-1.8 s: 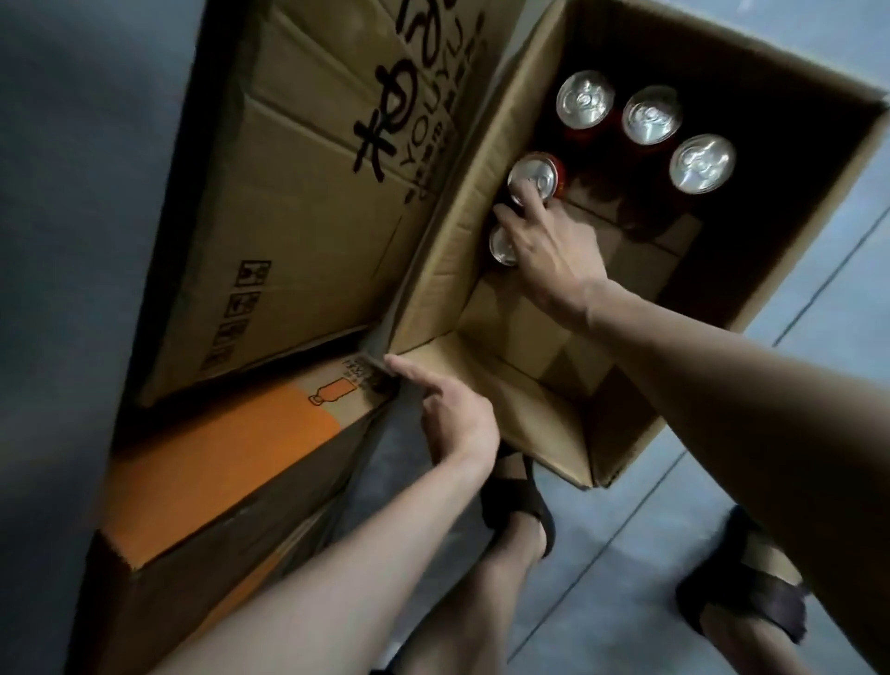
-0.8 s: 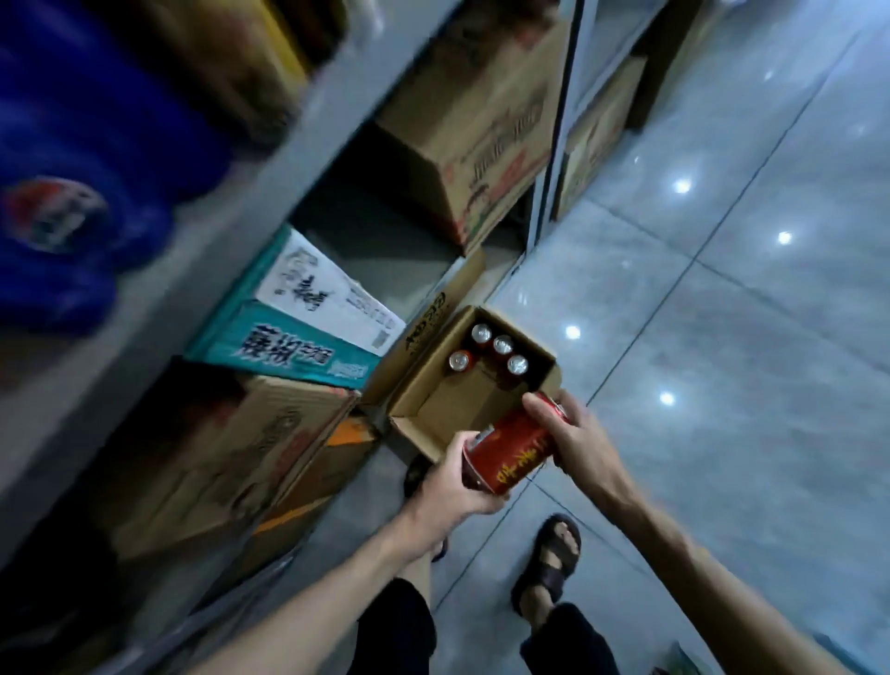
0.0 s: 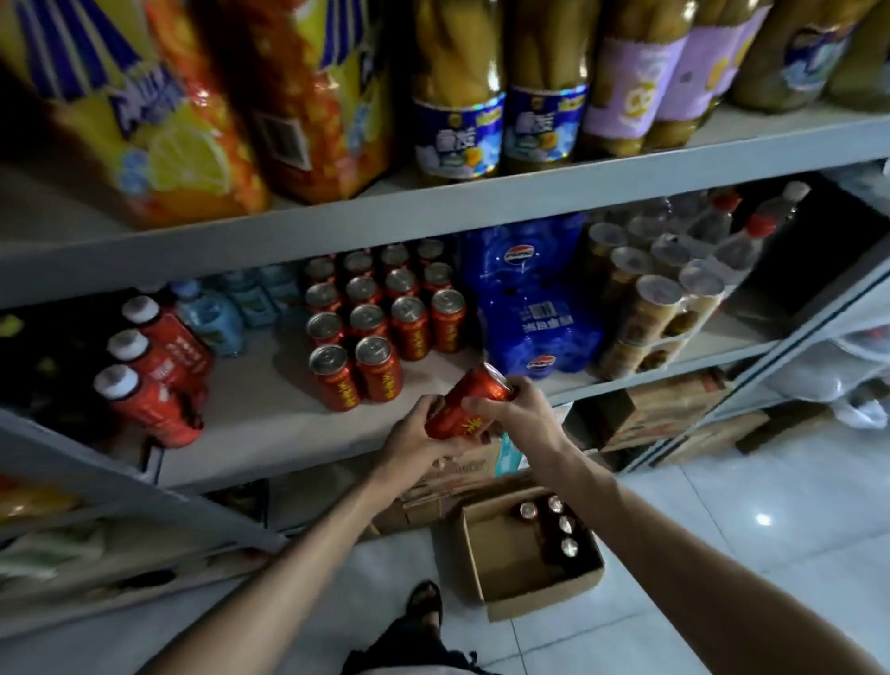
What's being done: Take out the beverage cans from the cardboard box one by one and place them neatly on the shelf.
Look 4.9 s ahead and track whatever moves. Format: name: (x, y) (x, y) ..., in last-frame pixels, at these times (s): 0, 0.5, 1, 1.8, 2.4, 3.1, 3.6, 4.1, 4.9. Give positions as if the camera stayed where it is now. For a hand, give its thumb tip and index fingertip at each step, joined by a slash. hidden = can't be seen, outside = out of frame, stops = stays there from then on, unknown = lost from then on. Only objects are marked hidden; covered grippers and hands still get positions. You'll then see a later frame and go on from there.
red beverage can: (467, 404) (415, 361) stops
red beverage can: (527, 512) (527, 512) (527, 512) (527, 512) (527, 512) (524, 509) (517, 525) (583, 521) (544, 397)
left hand: (478, 441)/(459, 401) (397, 424)/(395, 399) (400, 425)/(392, 401) (410, 418)/(413, 408) (558, 527)/(560, 522) unknown
right hand: (464, 409)/(489, 383) (403, 381)/(415, 336) (402, 382)/(427, 341) (451, 416)/(454, 389) (619, 603)/(617, 579) (523, 513)/(536, 500) (515, 524)/(528, 521) (603, 511)/(599, 505) (540, 401)/(553, 357)

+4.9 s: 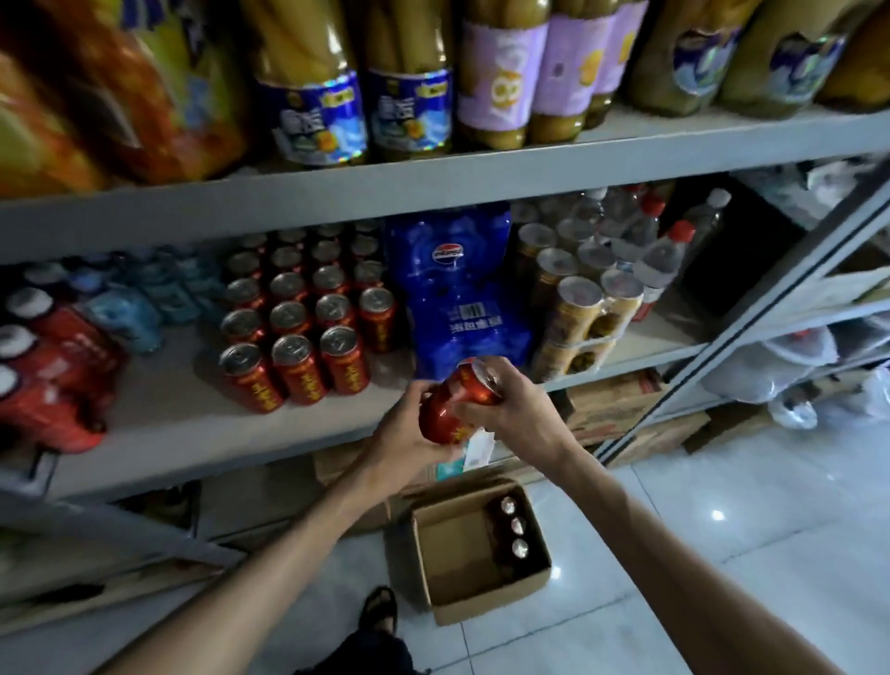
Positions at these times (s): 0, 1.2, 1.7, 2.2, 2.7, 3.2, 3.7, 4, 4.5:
red beverage can: (458, 402) (379, 358) (378, 349) stops
red beverage can: (519, 550) (519, 550) (519, 550) (519, 550) (519, 550) (509, 554) (500, 559) (504, 559) (568, 494)
left hand: (465, 449)/(447, 387) (350, 419)/(343, 402) (349, 416)/(346, 396) (476, 474)/(475, 469) (501, 532)/(494, 530) unknown
right hand: (446, 406)/(465, 361) (383, 371)/(386, 328) (380, 363)/(383, 317) (527, 487)/(525, 477) (571, 592)/(576, 592) unknown

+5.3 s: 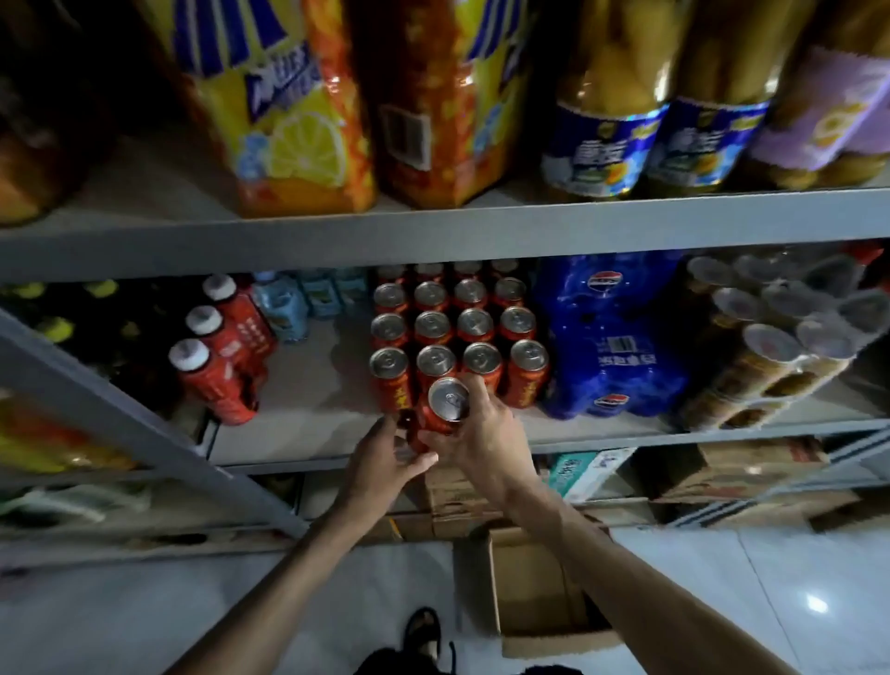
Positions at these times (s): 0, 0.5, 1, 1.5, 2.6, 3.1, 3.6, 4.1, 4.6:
red beverage can: (444, 412) (408, 414) (408, 409) (407, 409) hidden hidden hidden hidden (410, 415)
red beverage can: (597, 568) (597, 568) (597, 568) (597, 568) (597, 568) (596, 573) (579, 586) (628, 597) (724, 528)
left hand: (439, 460)/(421, 421) (408, 443)/(393, 426) (405, 440)/(388, 425) (405, 446)/(384, 421) (568, 597)/(560, 596) unknown
right hand: (420, 434)/(450, 373) (395, 437)/(417, 385) (396, 436)/(419, 377) (407, 439)/(423, 377) (634, 640)/(642, 631) (583, 576)/(602, 563) (571, 586)/(592, 582) (647, 596)/(637, 583) (741, 513)/(726, 489)

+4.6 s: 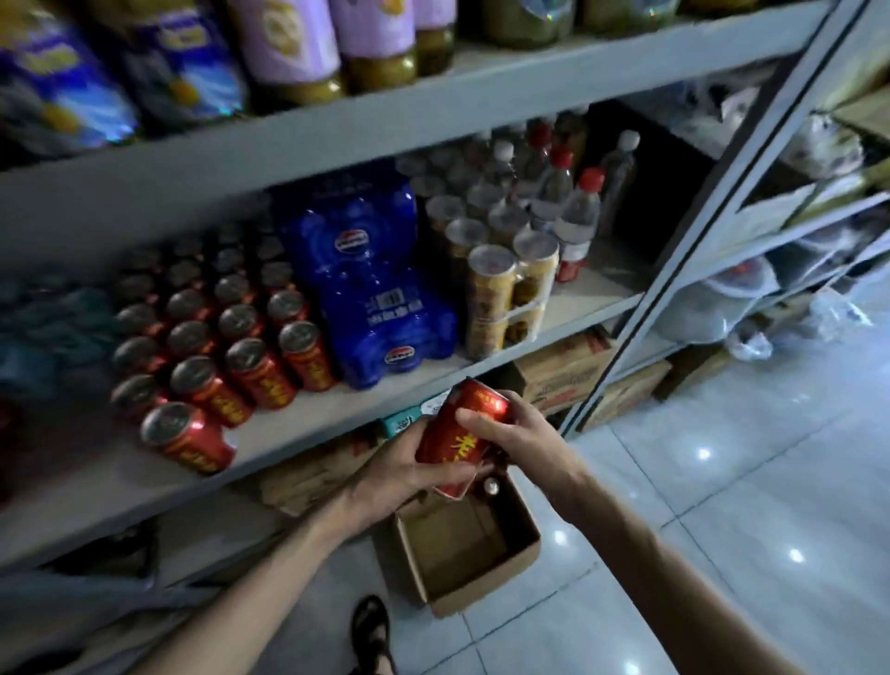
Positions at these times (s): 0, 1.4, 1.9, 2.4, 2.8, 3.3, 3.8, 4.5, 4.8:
red beverage can: (462, 437) (219, 414) (217, 409) (221, 417) stops
red beverage can: (491, 487) (491, 487) (491, 487) (491, 487) (491, 487) (491, 487) (484, 482) (497, 518) (546, 480)
left hand: (478, 472)/(468, 424) (193, 472)/(140, 449) (198, 471)/(138, 447) (307, 534)/(287, 505) (455, 518)/(449, 506) (454, 499)/(453, 482) (431, 491)/(453, 469) (490, 547)/(496, 511) (556, 518)/(537, 473)
right hand: (463, 419)/(473, 398) (211, 446)/(216, 370) (212, 444)/(217, 375) (387, 508)/(380, 479) (535, 555)/(530, 550) (496, 518)/(502, 500) (485, 480)/(489, 473) (507, 510)/(508, 508) (548, 455)/(552, 459)

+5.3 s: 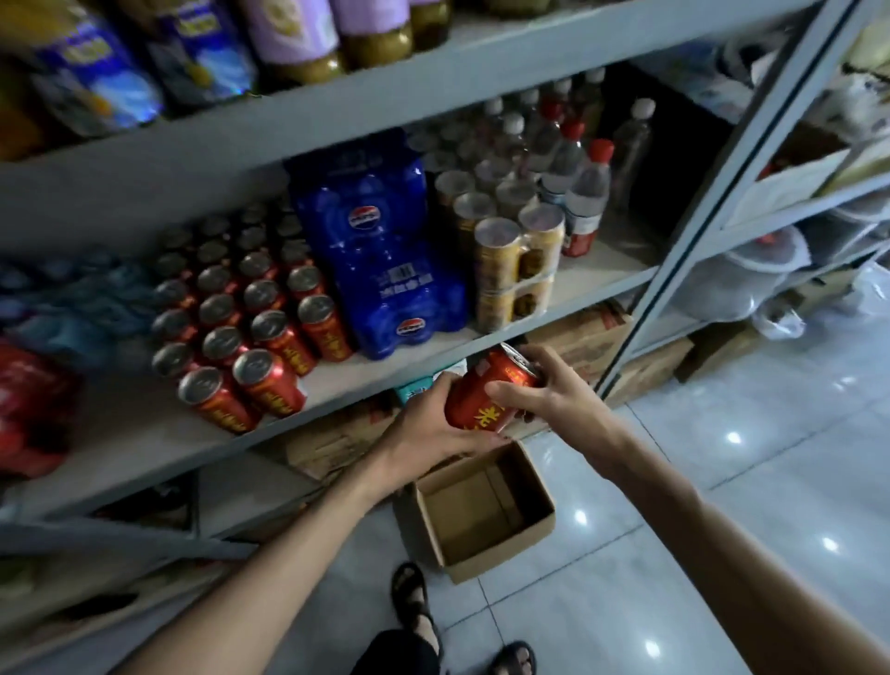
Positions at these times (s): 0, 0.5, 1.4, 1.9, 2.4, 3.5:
red beverage can: (218, 399) (218, 399) (218, 399) (195, 401) stops
red beverage can: (268, 381) (268, 381) (268, 381) (268, 381) (246, 376) (249, 381)
red beverage can: (492, 390) (229, 378) (218, 358) (218, 359) (220, 357) (227, 357)
left hand: (498, 438)/(477, 381) (243, 429)/(238, 425) (220, 438)/(173, 418) (238, 421)/(154, 396) (246, 404)/(154, 387) (249, 409)/(167, 394)
right hand: (481, 393)/(494, 351) (292, 392)/(313, 337) (290, 385)/(285, 315) (276, 404)/(321, 331) (263, 401)/(314, 341) (281, 392)/(316, 338)

